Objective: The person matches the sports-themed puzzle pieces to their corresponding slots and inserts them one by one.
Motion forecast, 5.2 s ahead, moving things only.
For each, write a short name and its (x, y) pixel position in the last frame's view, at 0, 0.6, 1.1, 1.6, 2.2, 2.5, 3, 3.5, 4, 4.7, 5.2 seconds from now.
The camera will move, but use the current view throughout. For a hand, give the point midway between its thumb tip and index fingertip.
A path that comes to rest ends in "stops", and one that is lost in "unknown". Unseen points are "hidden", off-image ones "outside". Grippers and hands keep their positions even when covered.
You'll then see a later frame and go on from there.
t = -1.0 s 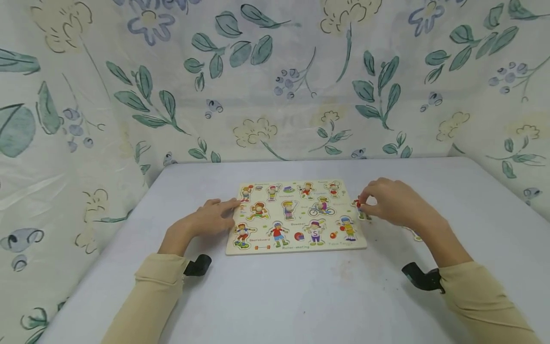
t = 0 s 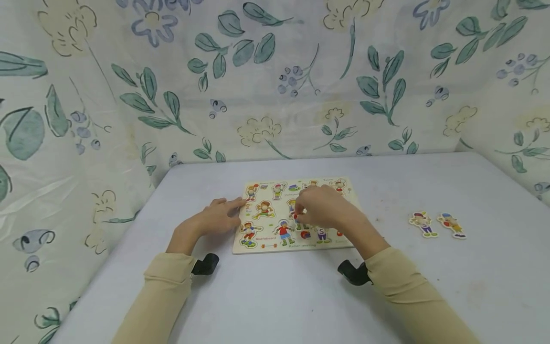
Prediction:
roller-skating child puzzle piece: (299, 219) (285, 233) stops
right hand: (284, 219) (271, 226) (269, 230) (270, 232) (270, 232) (267, 231) (266, 228) (286, 225) (306, 221) (344, 214) (365, 206)

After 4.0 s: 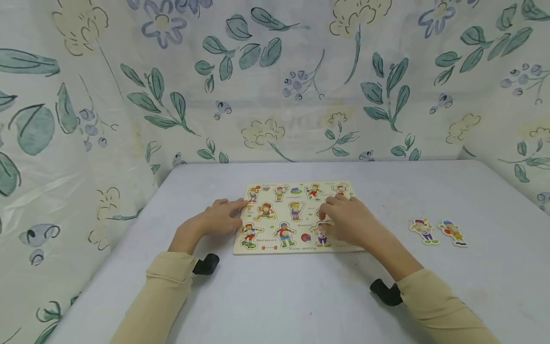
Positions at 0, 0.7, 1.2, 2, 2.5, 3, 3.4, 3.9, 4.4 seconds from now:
purple-capped baseball player puzzle piece: (424, 230) (424, 230) (424, 230) (424, 230) (425, 230) (424, 230) (418, 229) (408, 222) (390, 216)
right hand: (307, 224) (346, 218) (366, 211) (399, 223) (404, 229) (403, 229) (399, 226) (389, 218) (371, 214)

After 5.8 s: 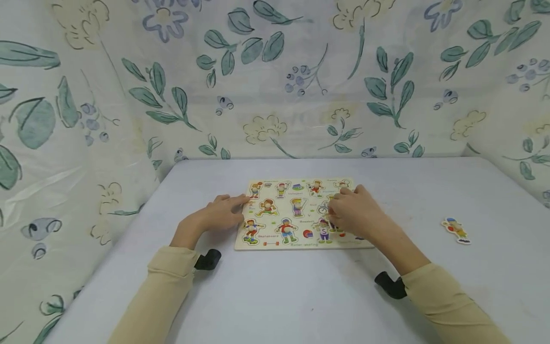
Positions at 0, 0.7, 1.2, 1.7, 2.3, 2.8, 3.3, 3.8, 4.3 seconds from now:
purple-capped baseball player puzzle piece: (335, 225) (324, 231) stops
right hand: (317, 219) (308, 226) (307, 229) (306, 230) (309, 227) (334, 211) (379, 201) (426, 203) (437, 221)

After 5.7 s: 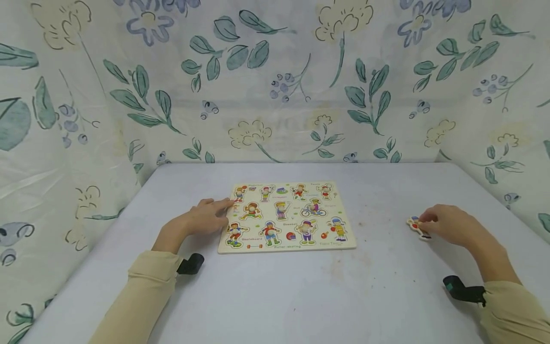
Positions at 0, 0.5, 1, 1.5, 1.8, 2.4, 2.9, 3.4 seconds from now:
blue-capped table tennis player puzzle piece: (419, 227) (404, 226) (388, 224) (372, 223) (359, 222) (343, 222) (338, 226) hidden
right hand: (404, 225) (389, 222) (372, 222) (356, 221) (345, 222) (329, 222) (324, 227) unknown

